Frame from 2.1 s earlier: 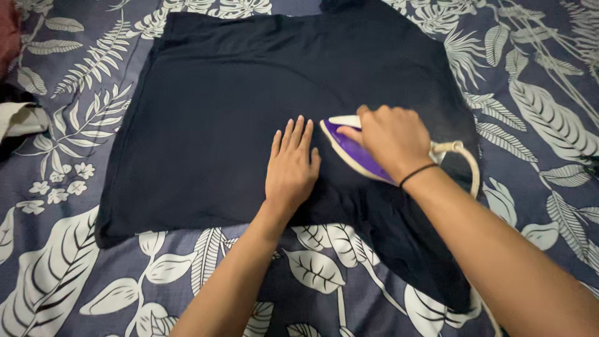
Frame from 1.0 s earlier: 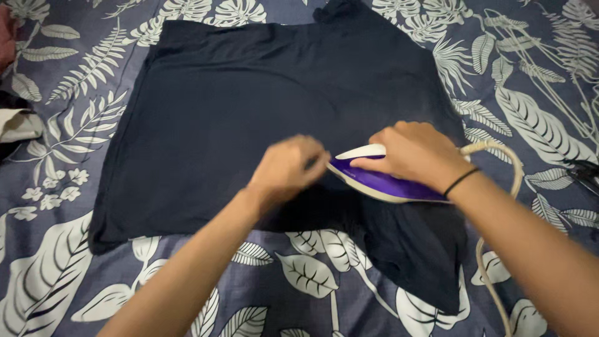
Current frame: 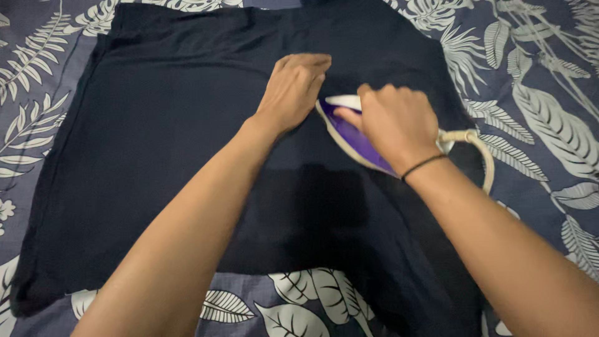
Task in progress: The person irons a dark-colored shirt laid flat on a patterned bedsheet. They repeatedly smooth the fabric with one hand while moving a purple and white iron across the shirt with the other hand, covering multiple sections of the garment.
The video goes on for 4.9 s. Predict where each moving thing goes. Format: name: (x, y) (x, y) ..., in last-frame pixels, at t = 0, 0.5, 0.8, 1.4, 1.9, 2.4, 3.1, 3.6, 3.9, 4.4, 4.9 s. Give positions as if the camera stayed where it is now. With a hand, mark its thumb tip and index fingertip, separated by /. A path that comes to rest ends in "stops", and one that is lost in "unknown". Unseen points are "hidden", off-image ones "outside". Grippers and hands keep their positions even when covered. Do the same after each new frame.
purple and white iron: (374, 136) (381, 113) (381, 146) (363, 110) (366, 138) (343, 120) (383, 117) (391, 110) (439, 120) (429, 157) (427, 130)
left hand: (321, 73)/(327, 62) (303, 123)/(301, 90) (299, 132)/(291, 96) (298, 135)/(290, 98) (294, 130)/(285, 95) (292, 129)/(276, 88) (298, 135)/(286, 95) (294, 132)/(283, 91) (294, 132)/(285, 93) (322, 76)/(321, 68) (340, 63)/(342, 56)
right hand: (336, 114)/(369, 104) (339, 79)/(374, 73) (337, 131)/(365, 120) (324, 79)/(358, 73) (318, 127)/(346, 109) (296, 102)/(328, 89) (339, 103)/(374, 101) (347, 99)/(379, 86) (396, 99)/(428, 93) (383, 149)/(416, 132) (381, 112)/(419, 99)

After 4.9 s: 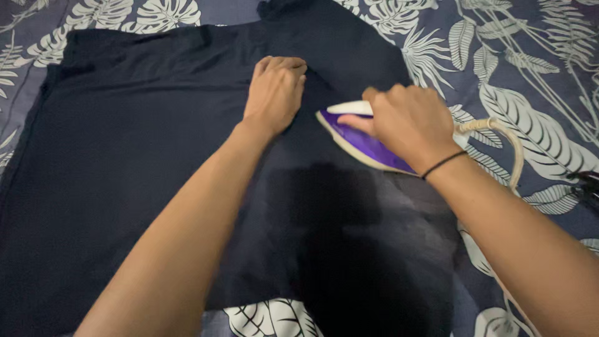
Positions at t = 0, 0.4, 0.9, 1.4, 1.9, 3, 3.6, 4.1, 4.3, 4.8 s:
purple and white iron: (386, 139) (376, 106) (382, 150) (392, 114) (413, 148) (437, 187) (438, 296) (425, 229) (431, 198) (431, 144)
left hand: (302, 77)/(303, 70) (311, 110)/(309, 81) (316, 137)/(306, 103) (314, 136)/(305, 103) (319, 165)/(310, 129) (336, 324)/(340, 289) (347, 231)/(348, 216) (345, 212)/(346, 176) (347, 211)/(355, 175) (339, 147)/(336, 114)
right hand: (340, 124)/(377, 108) (336, 78)/(378, 74) (336, 128)/(365, 116) (359, 84)/(392, 78) (365, 137)/(398, 134) (380, 172)/(413, 160) (374, 274)/(402, 247) (383, 196)/(417, 191) (389, 166)/(421, 161) (398, 113)/(431, 108)

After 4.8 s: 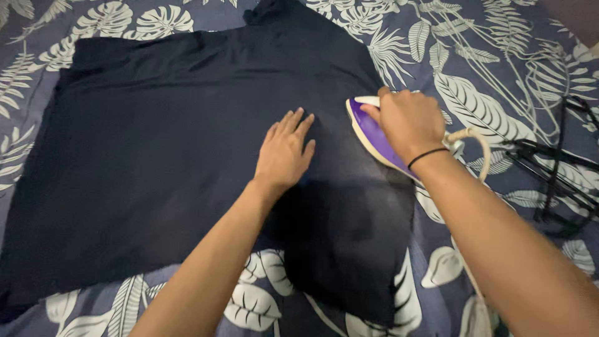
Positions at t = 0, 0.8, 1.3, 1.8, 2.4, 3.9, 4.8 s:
purple and white iron: (389, 136) (385, 143) (376, 133) (381, 107) (367, 136) (357, 124) (363, 138)
left hand: (313, 141)/(310, 112) (305, 139)/(300, 108) (304, 137)/(297, 109) (305, 139)/(298, 108) (305, 139)/(296, 109) (307, 131)/(297, 99) (264, 141)/(253, 106)
right hand: (361, 110)/(388, 106) (350, 126)/(373, 121) (345, 114)/(371, 103) (353, 86)/(384, 84) (330, 123)/(354, 106) (325, 105)/(348, 93) (326, 123)/(350, 122)

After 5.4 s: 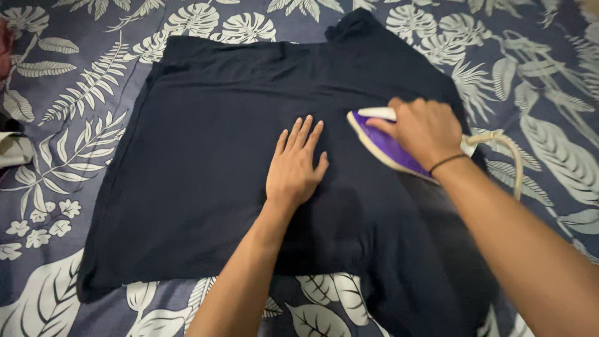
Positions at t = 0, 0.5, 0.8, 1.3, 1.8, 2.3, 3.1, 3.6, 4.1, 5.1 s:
purple and white iron: (401, 143) (398, 139) (385, 164) (373, 136) (371, 141) (364, 142) (365, 146) (348, 128) (354, 135) (309, 134)
left hand: (325, 154)/(317, 121) (324, 155)/(319, 121) (321, 155)/(316, 121) (320, 157)/(314, 122) (315, 157)/(308, 117) (314, 157)/(305, 117) (310, 155)/(298, 116) (309, 157)/(297, 118) (285, 153)/(279, 119) (171, 147)/(156, 112)
right hand: (369, 124)/(397, 116) (362, 117)/(391, 109) (343, 156)/(370, 140) (341, 117)/(371, 104) (333, 126)/(359, 118) (327, 127)/(354, 111) (324, 138)/(349, 127) (316, 111)/(345, 101) (321, 115)/(344, 114) (268, 117)/(299, 115)

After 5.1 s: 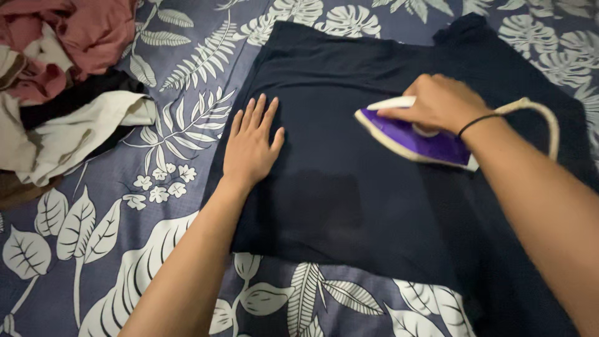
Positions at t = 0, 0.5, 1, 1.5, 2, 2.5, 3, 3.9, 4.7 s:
purple and white iron: (419, 134) (408, 149) (404, 125) (362, 127) (340, 103) (321, 133) (312, 108) (343, 127) (429, 152)
left hand: (282, 131)/(274, 97) (280, 138)/(271, 104) (281, 139)/(273, 106) (282, 141)/(272, 108) (285, 141)/(267, 108) (273, 140)/(244, 104) (279, 142)/(265, 110) (273, 137)/(265, 106) (269, 133)/(262, 106)
right hand: (382, 113)/(408, 114) (374, 133)/(401, 122) (370, 104)/(395, 102) (327, 117)/(351, 110) (305, 83)/(337, 75) (280, 127)/(307, 110) (278, 94)/(308, 83) (303, 118)/(340, 113) (390, 140)/(416, 134)

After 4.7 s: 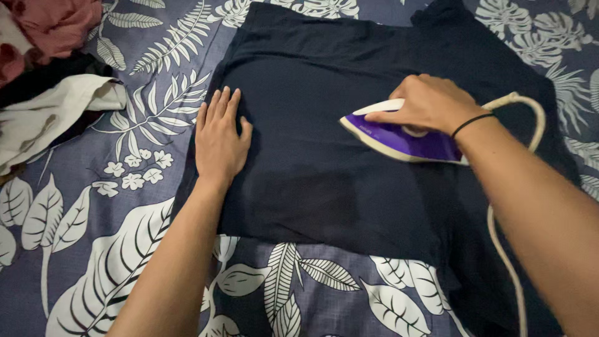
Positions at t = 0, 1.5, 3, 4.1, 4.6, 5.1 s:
purple and white iron: (407, 133) (476, 153) (477, 149) outside outside outside
left hand: (243, 119)/(234, 90) (367, 148)/(368, 116) (399, 147)/(394, 113) (408, 148)/(402, 115) (405, 148)/(400, 115) (402, 146)/(399, 113)
right hand: (367, 122)/(394, 115) (429, 129)/(454, 116) (427, 122)/(455, 118) outside outside (408, 146)/(404, 118)

